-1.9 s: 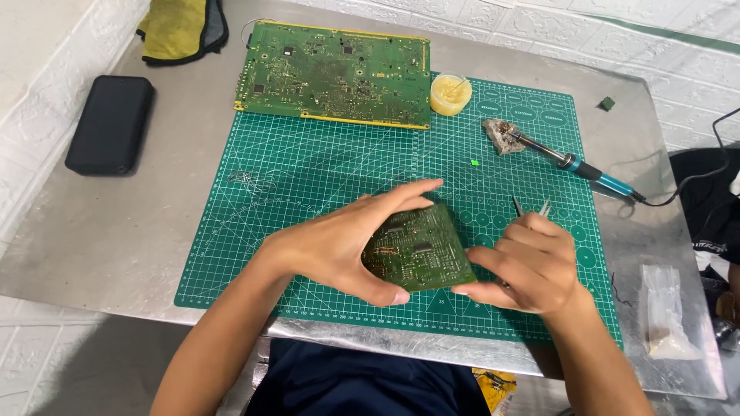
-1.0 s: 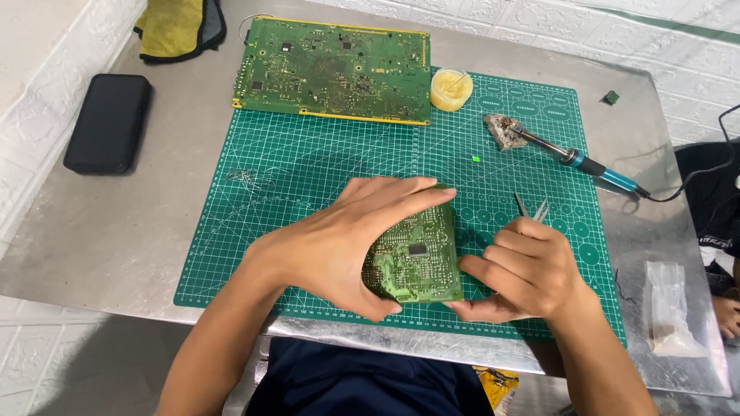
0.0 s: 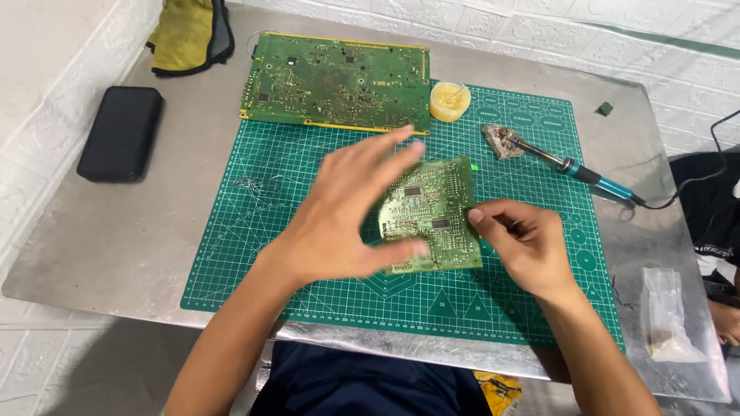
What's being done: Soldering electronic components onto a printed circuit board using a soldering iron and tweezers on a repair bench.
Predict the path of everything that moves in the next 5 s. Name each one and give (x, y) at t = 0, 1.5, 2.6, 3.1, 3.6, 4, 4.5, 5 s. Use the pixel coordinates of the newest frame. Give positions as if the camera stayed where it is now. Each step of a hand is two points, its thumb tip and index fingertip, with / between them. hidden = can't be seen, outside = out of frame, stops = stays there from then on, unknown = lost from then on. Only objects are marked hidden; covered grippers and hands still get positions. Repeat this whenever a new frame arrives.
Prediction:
small green circuit board: (428, 216) (430, 231) (436, 220) (438, 214) (442, 211) (433, 209) (389, 242) (396, 233)
left hand: (423, 252)/(421, 146) (382, 190)/(385, 181) (382, 209)/(400, 164) (366, 175)/(399, 152) (374, 184)/(403, 140) (376, 178)/(402, 155) (358, 184)/(356, 210) (355, 188)/(353, 213)
right hand: (478, 217)/(467, 222) (485, 230)/(480, 249) (483, 224)/(480, 240) (487, 220)/(481, 234) (489, 221)/(486, 237) (481, 218)/(475, 227) (481, 208)/(471, 219) (477, 238)/(476, 215)

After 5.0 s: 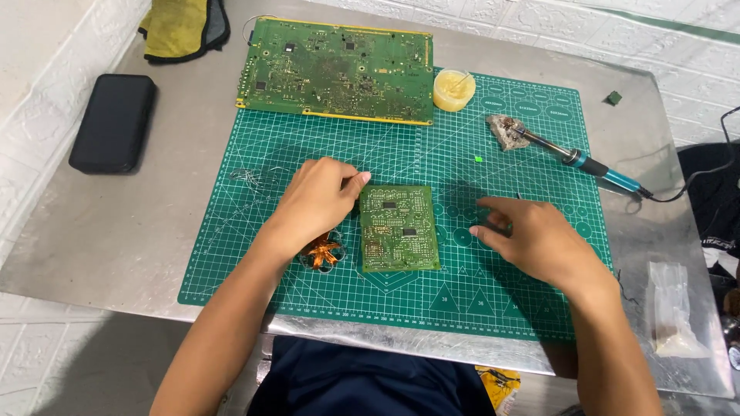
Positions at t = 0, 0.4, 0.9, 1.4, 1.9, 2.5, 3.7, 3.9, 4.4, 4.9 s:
small green circuit board: (399, 228) (399, 228) (397, 212) (405, 211) (411, 203) (409, 194) stops
teal-handled soldering iron: (580, 161) (580, 161) (590, 148) (579, 148) (536, 186) (526, 187) (530, 178) (527, 181) (529, 173) (535, 191)
left hand: (356, 180)/(354, 205) (377, 252)/(372, 157) (402, 241)/(371, 140) (396, 263)/(400, 157) (386, 248)/(429, 162) (386, 241)/(423, 152) stops
right hand: (483, 231)/(481, 208) (597, 164)/(603, 139) (589, 163)/(592, 144) (600, 152)/(581, 160) (549, 163)/(566, 198) (527, 203)/(519, 182) (530, 196)/(527, 173) (525, 197)/(519, 174) (528, 192)/(526, 167) (538, 212)/(537, 181)

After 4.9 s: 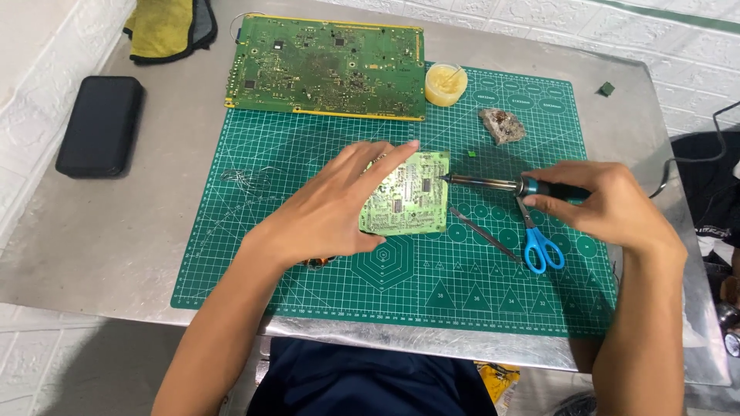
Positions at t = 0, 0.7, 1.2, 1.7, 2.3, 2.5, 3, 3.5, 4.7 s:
small green circuit board: (404, 193) (398, 186) (395, 177) (396, 178) (393, 173) (394, 172) (393, 175) (390, 174) (388, 171)
teal-handled soldering iron: (526, 187) (522, 198) (523, 207) (525, 198) (524, 195) (526, 195) (522, 192) (520, 179) (520, 172)
left hand: (382, 243)/(412, 145) (377, 238)/(406, 136) (377, 231)/(397, 125) (376, 232)/(398, 125) (376, 228)/(393, 118) (375, 227)/(392, 116) (376, 229)/(395, 120) (373, 229)/(392, 116) (372, 226)/(385, 110)
right hand: (531, 207)/(530, 176) (531, 219)/(522, 193) (532, 227)/(519, 201) (530, 223)/(528, 191) (532, 219)/(534, 188) (532, 219)/(538, 188) (530, 218)/(530, 188) (527, 196)/(535, 169) (531, 187)/(521, 154)

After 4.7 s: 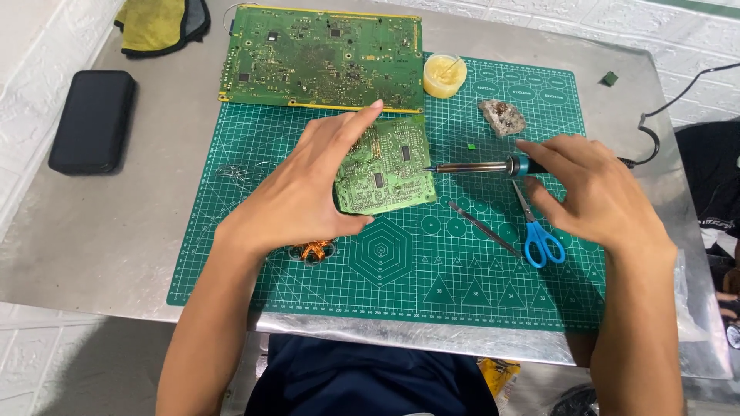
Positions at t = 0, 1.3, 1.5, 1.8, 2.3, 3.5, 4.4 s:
small green circuit board: (384, 165) (366, 177) (382, 199) (389, 203) (389, 203) (389, 203) (399, 218)
teal-handled soldering iron: (519, 165) (572, 149) (575, 146) (574, 145) (586, 142) (526, 182) (502, 182)
copper wire coil: (312, 250) (312, 250) (312, 250) (312, 250) (309, 249) (309, 244) (318, 224)
left hand: (368, 222)/(379, 103) (381, 218)/(348, 124) (373, 201)/(361, 133) (312, 167)/(320, 168) (333, 246)/(325, 236) (332, 252)/(328, 255) (334, 184)/(338, 194)
right hand: (531, 180)/(521, 146) (577, 165)/(583, 145) (579, 163)/(580, 140) (579, 163)/(578, 140) (586, 154)/(590, 139) (537, 152)/(571, 190) (473, 234)/(505, 194)

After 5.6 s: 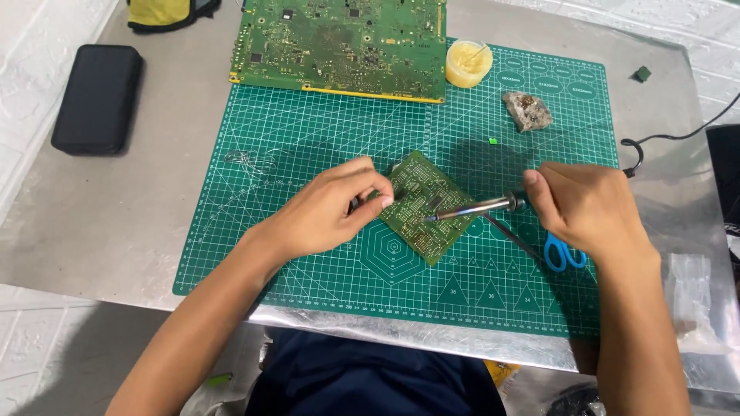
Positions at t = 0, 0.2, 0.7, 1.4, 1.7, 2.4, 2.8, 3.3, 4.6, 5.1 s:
teal-handled soldering iron: (518, 201) (514, 203) (506, 206) (503, 206) (502, 206) (503, 209) (503, 210) (505, 207) (506, 210) (589, 159)
left hand: (387, 203)/(390, 206) (391, 209)/(397, 211) (397, 213)/(402, 216) (389, 210)/(405, 214) (387, 212)/(405, 214) (391, 213)/(407, 219) (393, 213)/(406, 221) (394, 216)/(409, 224) (392, 218)/(406, 225) (373, 186)/(372, 183)
right hand: (533, 176)/(561, 208) (528, 174)/(558, 207) (523, 174)/(553, 210) (522, 176)/(552, 211) (521, 176)/(553, 211) (520, 178)/(552, 215) (519, 178)/(551, 214) (518, 177)/(550, 212) (518, 179)/(551, 214) (604, 134)/(602, 168)

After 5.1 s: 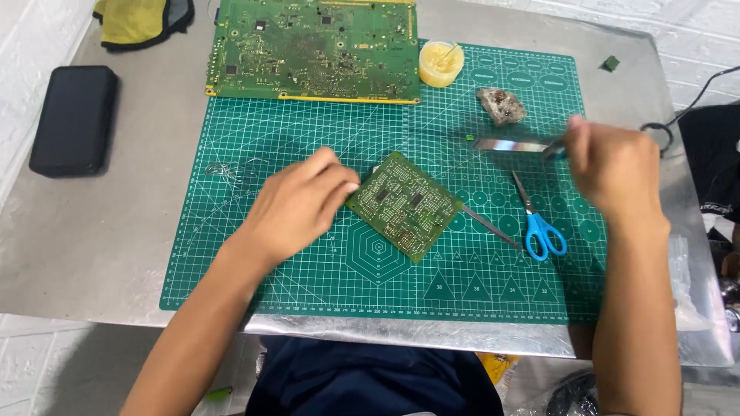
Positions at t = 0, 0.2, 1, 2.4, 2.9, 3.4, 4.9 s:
teal-handled soldering iron: (553, 149) (590, 136) (588, 129) (599, 136) stops
left hand: (352, 187)/(351, 185) (342, 177)/(344, 180) (332, 169)/(337, 171) (355, 178)/(360, 174) (408, 191)/(417, 195) (408, 202)/(420, 205) (389, 201)/(401, 203)
right hand: (574, 125)/(576, 157) (609, 118)/(619, 162) (594, 116)/(591, 129) (622, 84)/(620, 90) (422, 195)/(425, 198) (422, 196)/(425, 204) (454, 188)/(459, 195)

